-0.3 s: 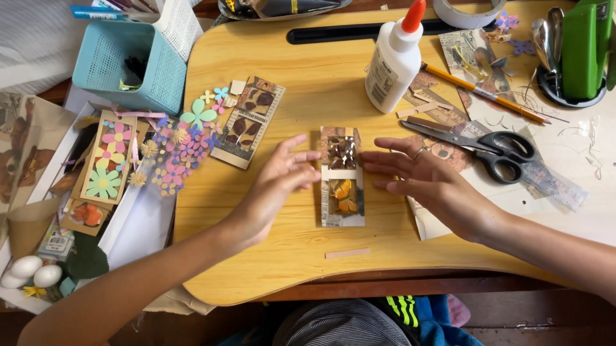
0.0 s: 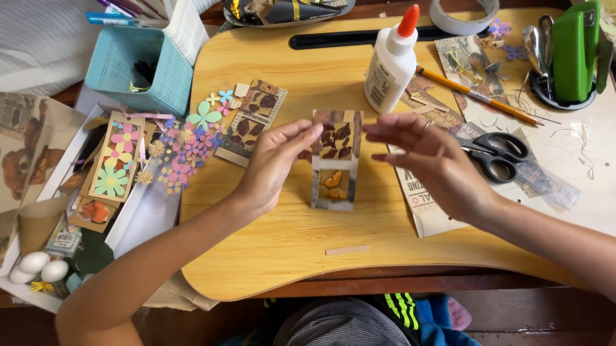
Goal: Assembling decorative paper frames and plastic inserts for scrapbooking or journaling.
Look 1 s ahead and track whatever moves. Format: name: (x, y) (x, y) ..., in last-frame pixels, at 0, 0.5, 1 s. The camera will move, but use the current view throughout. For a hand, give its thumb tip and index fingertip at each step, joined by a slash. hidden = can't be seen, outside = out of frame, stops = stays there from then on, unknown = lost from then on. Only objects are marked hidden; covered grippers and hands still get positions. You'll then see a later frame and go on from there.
paper frame with butterfly and leaf inserts: (336, 160) (362, 88) (396, 85)
left hand: (316, 134)/(327, 133) (289, 73)/(285, 44) (271, 118)/(255, 69)
right hand: (393, 157)/(377, 124) (387, 58)/(388, 54) (425, 37)/(431, 44)

